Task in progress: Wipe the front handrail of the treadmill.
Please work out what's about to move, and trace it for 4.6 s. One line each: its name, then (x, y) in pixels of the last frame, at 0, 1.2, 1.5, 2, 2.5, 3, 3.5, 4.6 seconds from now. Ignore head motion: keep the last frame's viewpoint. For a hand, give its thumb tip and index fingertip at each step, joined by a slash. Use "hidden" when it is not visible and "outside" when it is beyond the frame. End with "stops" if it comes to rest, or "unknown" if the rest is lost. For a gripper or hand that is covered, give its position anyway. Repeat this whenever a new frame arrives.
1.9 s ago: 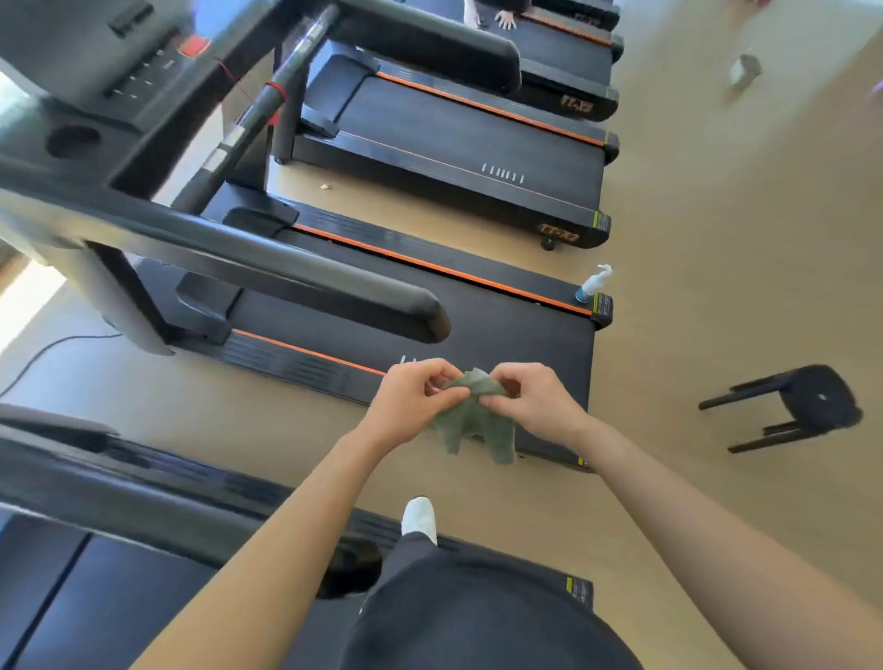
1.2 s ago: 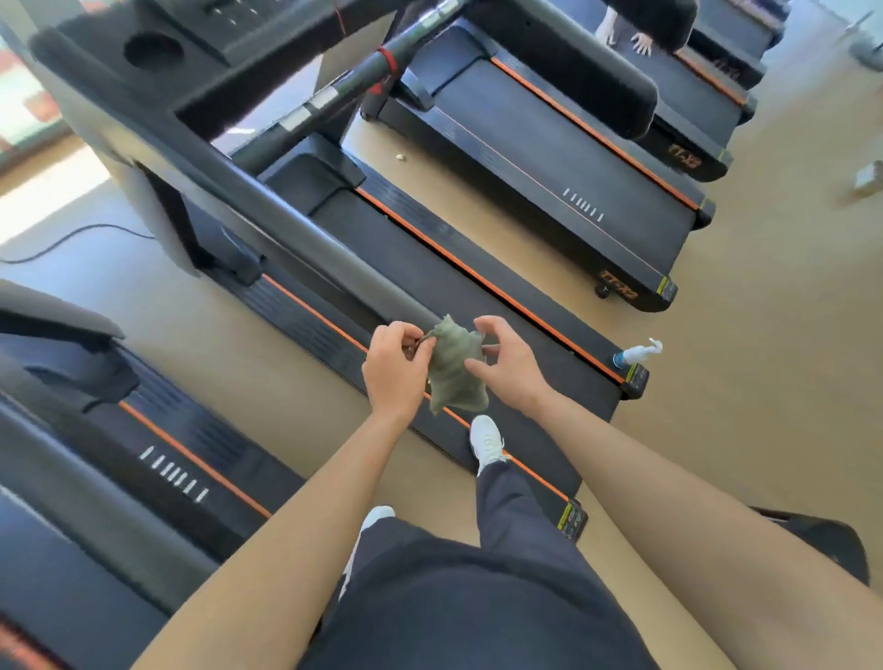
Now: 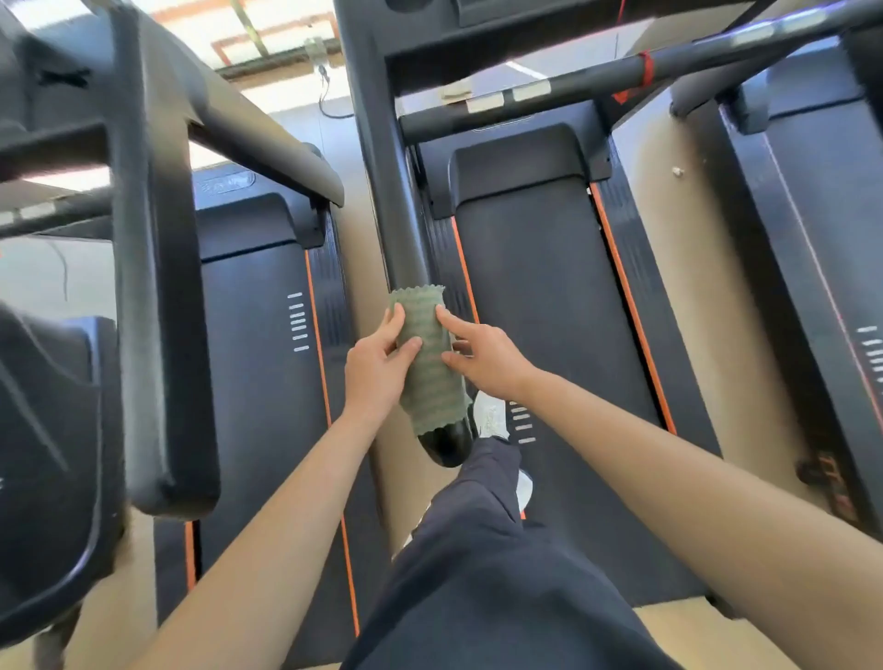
green cleaning cloth: (429, 359) (391, 152) (384, 100) (374, 1) outside outside outside outside
left hand: (420, 343)/(401, 307) (387, 138)/(359, 138) (375, 81)/(351, 86) outside outside outside (401, 25)/(385, 5) (391, 106)/(346, 93)
right hand: (444, 353)/(437, 304) (401, 127)/(381, 92) (391, 73)/(380, 46) outside outside outside (432, 16)/outside (353, 15)/(328, 1)

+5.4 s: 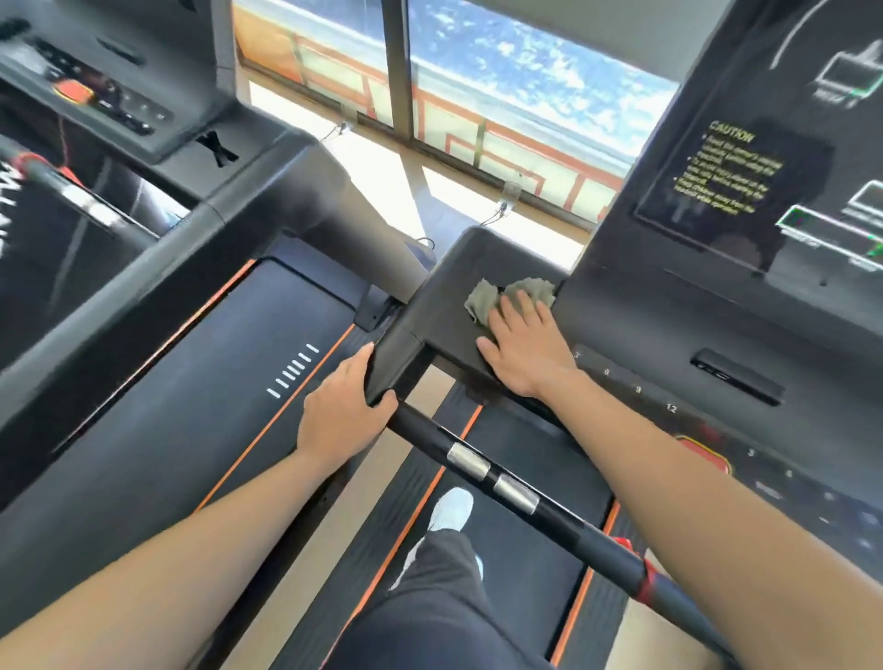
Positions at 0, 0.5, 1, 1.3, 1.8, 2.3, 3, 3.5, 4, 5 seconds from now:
green cleaning cloth: (508, 298) (468, 337) (457, 292) (466, 317) (503, 300) (490, 320) (480, 294) (464, 328) (451, 323) (439, 289)
right hand: (483, 334)/(494, 303) (438, 390)/(439, 340) (427, 328)/(450, 287) (441, 354)/(457, 314) (453, 322)/(482, 294) (457, 364)/(475, 318) (462, 330)/(480, 290) (443, 372)/(438, 334) (464, 347)/(449, 304) (423, 322)/(412, 280)

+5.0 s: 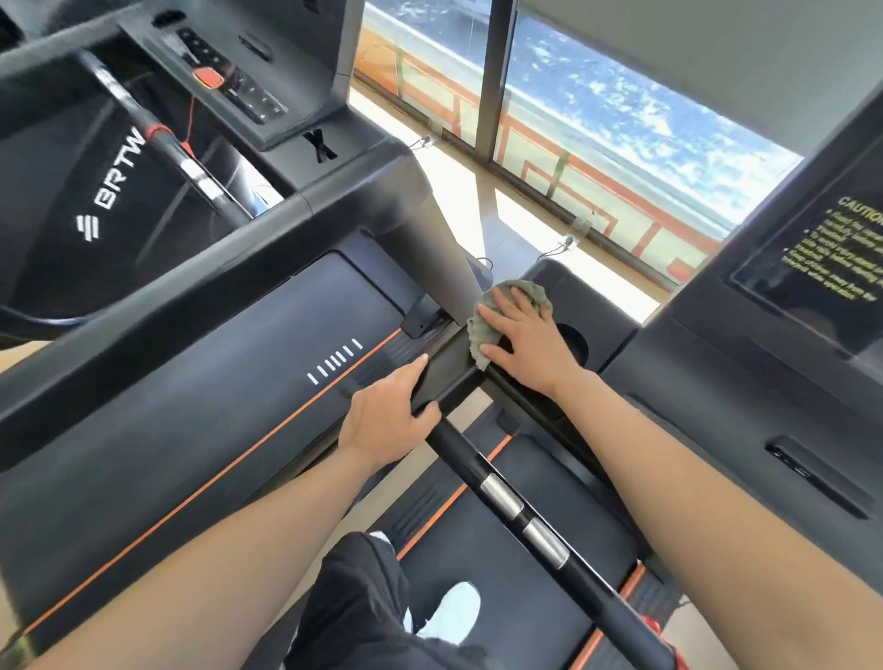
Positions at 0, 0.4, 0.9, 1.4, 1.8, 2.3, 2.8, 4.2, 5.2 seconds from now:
green cleaning cloth: (505, 315) (457, 361) (447, 363) (442, 374) (378, 434) (257, 552) (161, 577) (294, 523) (280, 539)
left hand: (431, 400)/(422, 353) (438, 391)/(426, 343) (431, 384)/(422, 352) (434, 392)/(428, 360) (374, 474)/(364, 427) (225, 577)/(226, 553) (112, 569)/(115, 561) (266, 535)/(286, 492) (249, 552)/(275, 502)
right hand: (482, 345)/(479, 300) (472, 388)/(454, 340) (457, 387)/(439, 351) (454, 390)/(453, 341) (390, 462)/(396, 412) (289, 543)/(291, 516) (199, 593)/(226, 572) (271, 549)/(328, 507) (244, 582)/(329, 521)

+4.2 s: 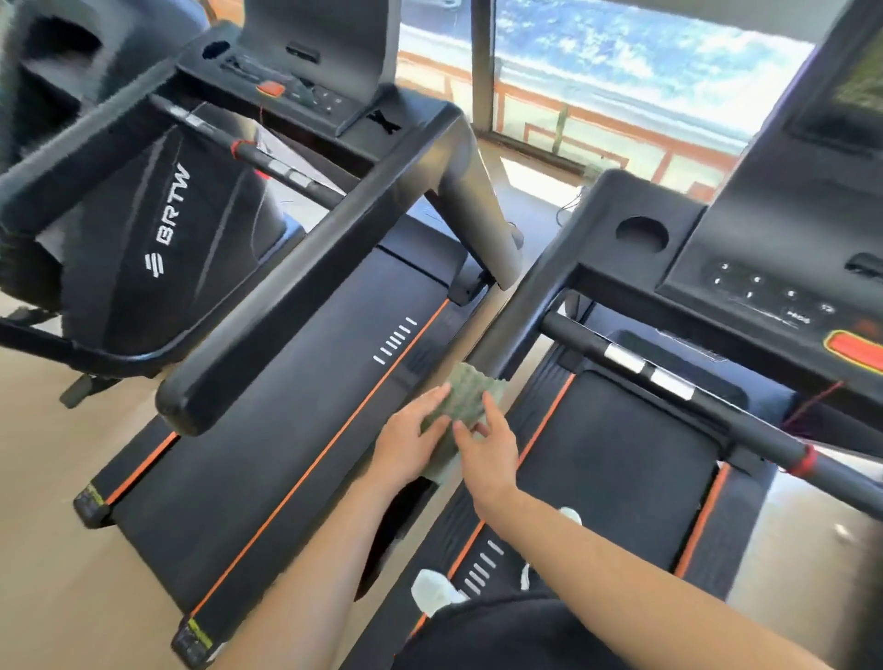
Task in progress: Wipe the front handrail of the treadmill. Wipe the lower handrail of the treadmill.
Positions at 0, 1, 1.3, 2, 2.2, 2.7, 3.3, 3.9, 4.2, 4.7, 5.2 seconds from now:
green cleaning cloth: (464, 406) (457, 419) (406, 486) (345, 576) (343, 574) (408, 480) (487, 387) (523, 332) (503, 364) (425, 477) (363, 566)
left hand: (443, 420)/(448, 388) (437, 431)/(444, 394) (382, 512)/(389, 471) (329, 611)/(330, 588) (329, 608)/(322, 576) (390, 527)/(395, 489) (482, 397)/(490, 353) (530, 340)/(543, 295) (510, 368)/(508, 321) (424, 505)/(420, 429) (352, 599)/(343, 521)
right hand: (456, 423)/(486, 391) (441, 451)/(490, 401) (389, 530)/(440, 464) (353, 585)/(346, 597) (361, 562)/(354, 580) (438, 494)/(430, 478) (506, 378)/(498, 372) (537, 335)/(530, 328) (518, 368)/(518, 355) (435, 488)/(451, 459) (367, 588)/(388, 548)

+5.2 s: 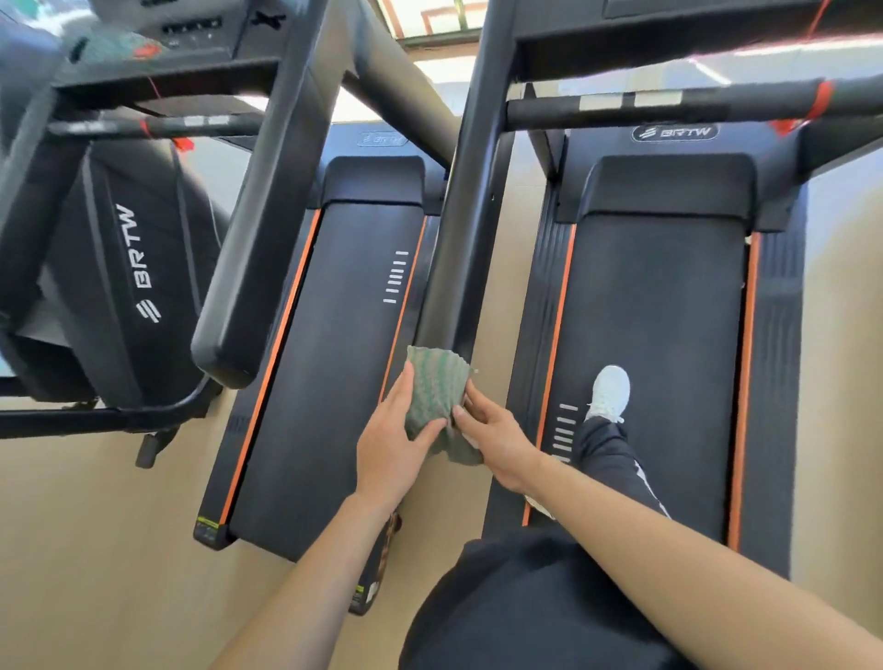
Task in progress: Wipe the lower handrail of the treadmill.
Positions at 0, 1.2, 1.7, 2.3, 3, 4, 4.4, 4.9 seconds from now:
green cleaning cloth: (440, 395) (465, 410) (481, 345) (495, 280) (516, 157) (469, 101) (466, 106) (471, 79)
left hand: (443, 420)/(404, 361) (417, 382)/(405, 368) (418, 379)/(403, 370) (418, 368)/(409, 371) (465, 237)/(435, 262) (464, 235)/(428, 244) (461, 113)/(452, 101) (474, 90)/(471, 82)
right hand: (452, 410)/(457, 380) (482, 382)/(449, 401) (495, 322)/(463, 343) (506, 246)/(481, 274) (521, 136)/(506, 153) (485, 123)/(464, 128) (482, 91)/(468, 98) (471, 59)/(465, 62)

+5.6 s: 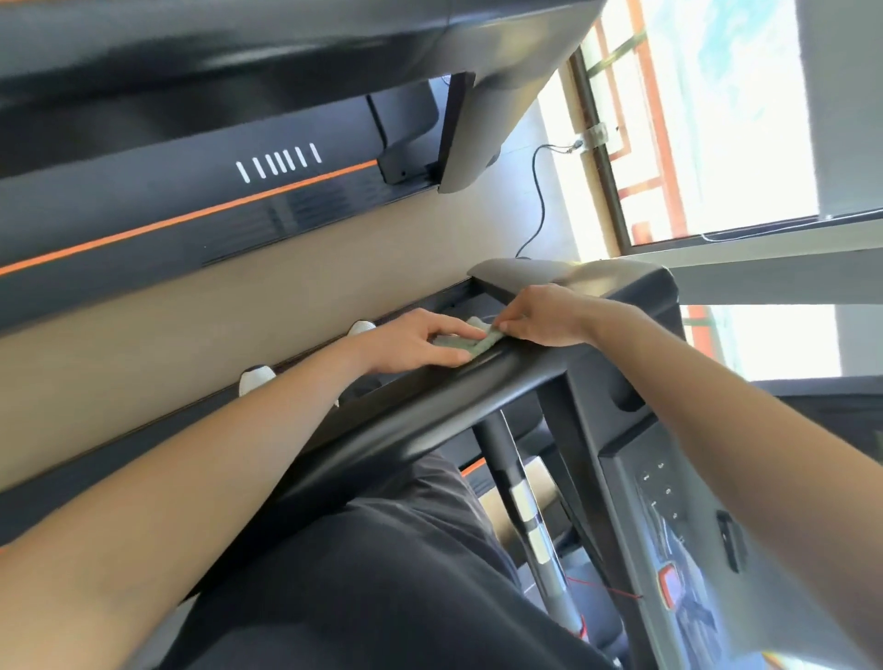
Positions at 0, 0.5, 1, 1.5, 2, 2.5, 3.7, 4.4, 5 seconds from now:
green cleaning cloth: (470, 338) (354, 400) (215, 477) (59, 559) outside (147, 522) (506, 354) (551, 362) (512, 462)
left hand: (468, 359)/(488, 337) (336, 424)/(361, 402) (185, 508)/(208, 490) (13, 593)/(42, 565) outside (115, 561)/(131, 546) (485, 382)/(485, 357) (515, 387)/(531, 368) (468, 478)/(477, 482)
right hand: (501, 322)/(492, 336) (401, 389)/(382, 388) (237, 485)/(236, 468) (87, 569)/(92, 547) (50, 608)/(35, 587) (192, 524)/(170, 507) (535, 361)/(525, 348) (558, 395)/(563, 378) (539, 498)/(535, 497)

